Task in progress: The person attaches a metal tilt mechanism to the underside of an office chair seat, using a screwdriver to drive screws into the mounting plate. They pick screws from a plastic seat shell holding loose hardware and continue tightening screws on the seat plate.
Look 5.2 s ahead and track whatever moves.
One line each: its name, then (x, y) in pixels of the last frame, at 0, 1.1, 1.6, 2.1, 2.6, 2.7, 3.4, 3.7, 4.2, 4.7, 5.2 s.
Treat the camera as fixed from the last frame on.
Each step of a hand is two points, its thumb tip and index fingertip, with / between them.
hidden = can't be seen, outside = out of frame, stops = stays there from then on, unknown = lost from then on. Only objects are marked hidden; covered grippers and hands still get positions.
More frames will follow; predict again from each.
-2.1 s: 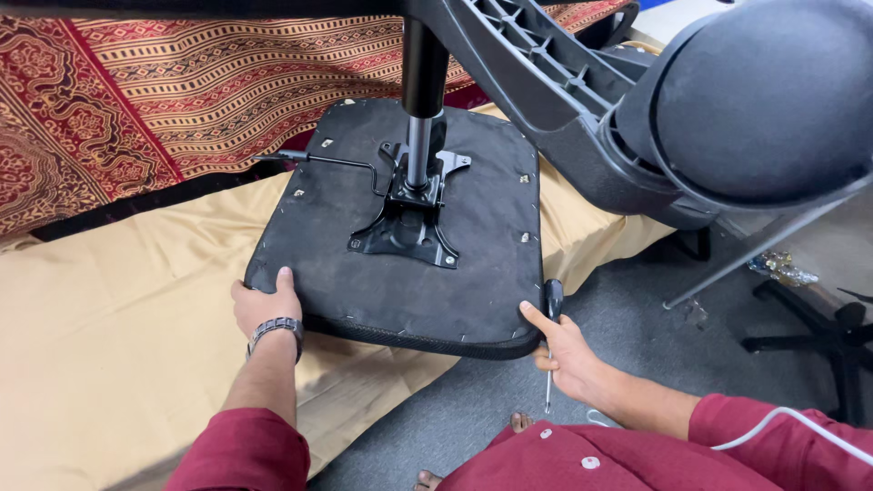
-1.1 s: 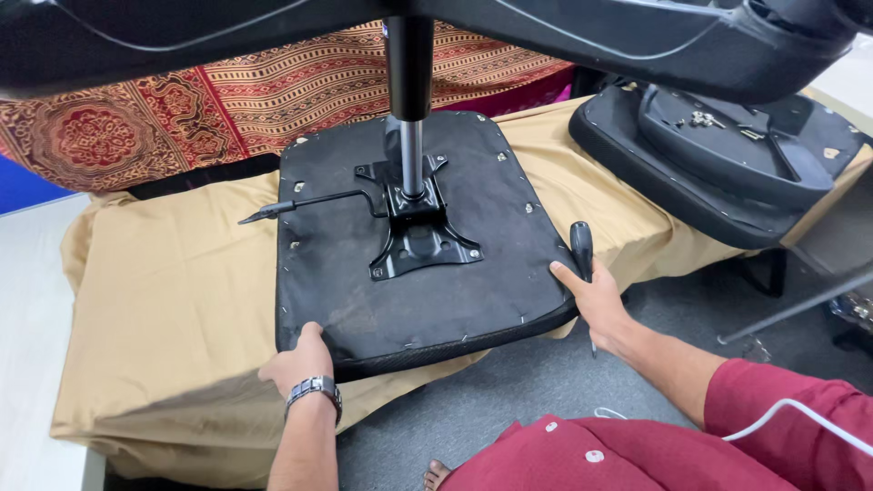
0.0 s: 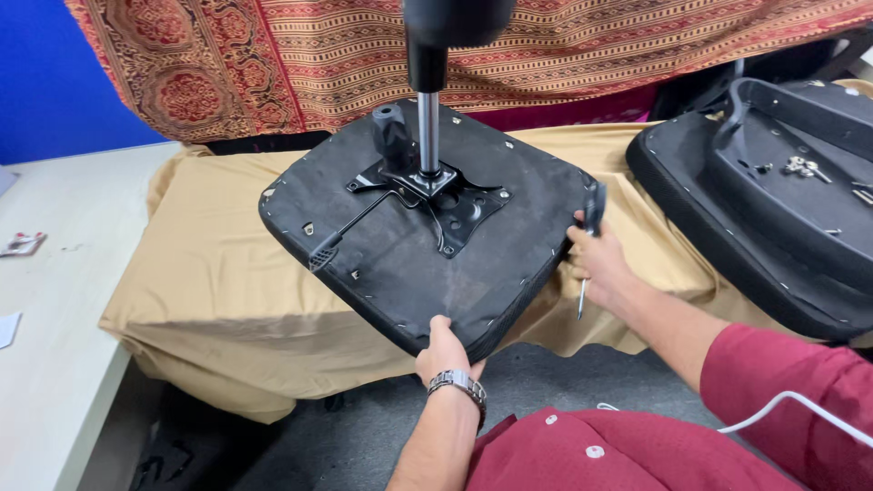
black office chair seat with wheeled base: (431, 211) (427, 198) (429, 199) (429, 189) (440, 190) (437, 190) (450, 181) stops
black-handled screwdriver: (589, 245) (572, 318) (561, 328) (600, 281) (611, 261) (605, 259) (568, 280) (565, 287) (569, 279) (674, 219) (751, 229)
silver screw: (832, 230) (832, 230) (832, 230) (832, 230) (832, 230) (832, 230) (832, 230) (832, 230) (832, 230) (832, 230) (742, 232)
left hand: (441, 315)/(453, 334) (356, 296)/(359, 293) (328, 246)/(321, 262) (348, 265)/(349, 290) (363, 278)/(373, 306) (358, 284)/(368, 307) (449, 277)/(447, 286) (446, 271)/(452, 282) (500, 309)/(508, 318) (651, 246)/(646, 251) (698, 252)/(694, 252)
right hand: (569, 226)/(576, 215) (545, 285)/(558, 298) (538, 301)/(548, 311) (576, 263)/(580, 267) (585, 242)/(590, 251) (585, 242)/(588, 249) (546, 273)/(555, 269) (543, 280)/(549, 271) (547, 277)/(554, 270) (644, 220)/(650, 230) (738, 239)/(732, 221)

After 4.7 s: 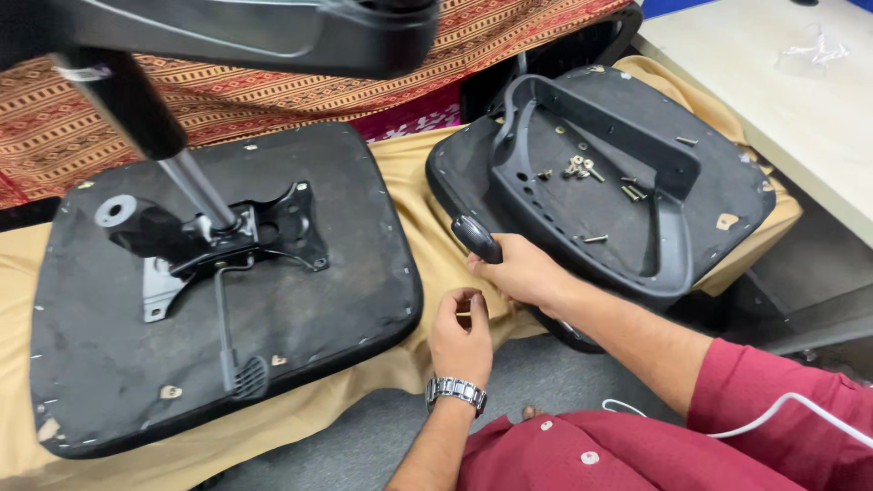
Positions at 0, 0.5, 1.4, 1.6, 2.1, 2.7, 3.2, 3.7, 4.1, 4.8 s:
black-handled screwdriver: (496, 259) (580, 243) (425, 302) (384, 303) (338, 302) (339, 307) (336, 319) (333, 304) (281, 249) (268, 280)
silver screw: (596, 239) (525, 265) (375, 319) (332, 329) hidden hidden hidden hidden hidden hidden
left hand: (476, 295)/(476, 296) (526, 289)/(524, 286) (342, 366)/(341, 359) (253, 390)/(250, 380) (278, 329)/(280, 320) (283, 316)/(283, 306) (313, 362)/(275, 365) (318, 336)/(313, 359) (303, 337)/(271, 351) (315, 329)/(272, 351)
right hand: (466, 266)/(476, 272) (570, 255)/(563, 236) (388, 317)/(383, 310) (339, 318)/(349, 317) (301, 322)/(312, 328) (300, 331)/(309, 332) (294, 340)/(307, 336) (290, 308)/(305, 317) (264, 245)/(264, 238) (249, 296)/(246, 277)

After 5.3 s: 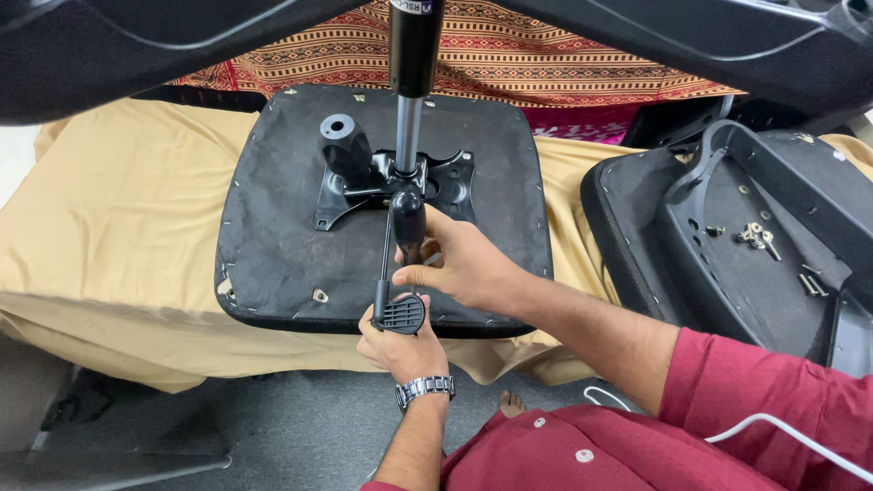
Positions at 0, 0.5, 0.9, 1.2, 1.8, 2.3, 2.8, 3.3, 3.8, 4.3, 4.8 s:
left hand: (431, 300)/(386, 304) (424, 310)/(412, 309) (426, 304)/(416, 298) (419, 305)/(423, 299) (417, 296)/(417, 289) (418, 302)/(418, 294) (420, 300)/(422, 295) (420, 306)/(415, 289) (418, 299)/(422, 309) (420, 307)/(416, 291) (420, 302)/(424, 296)
right hand: (400, 280)/(400, 245) (395, 283)/(393, 254) (400, 275)/(396, 245) (398, 286)/(390, 258) (393, 279)/(387, 255) (392, 281)/(385, 259) (396, 277)/(392, 247) (400, 278)/(392, 266) (395, 292)/(387, 260) (398, 283)/(393, 268) (402, 279)/(395, 264)

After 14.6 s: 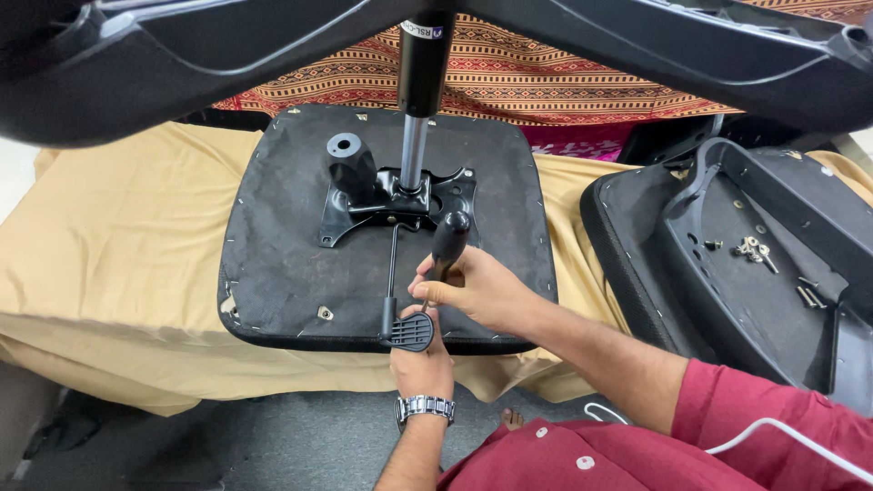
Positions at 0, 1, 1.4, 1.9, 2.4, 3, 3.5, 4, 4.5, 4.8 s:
right hand: (421, 290)/(418, 274) (420, 294)/(419, 288) (414, 302)/(414, 291) (425, 300)/(416, 282) (422, 291)/(419, 276) (422, 296)/(410, 281) (422, 288)/(424, 276) (428, 281)/(421, 272) (431, 287)/(424, 277) (431, 288)/(423, 270)

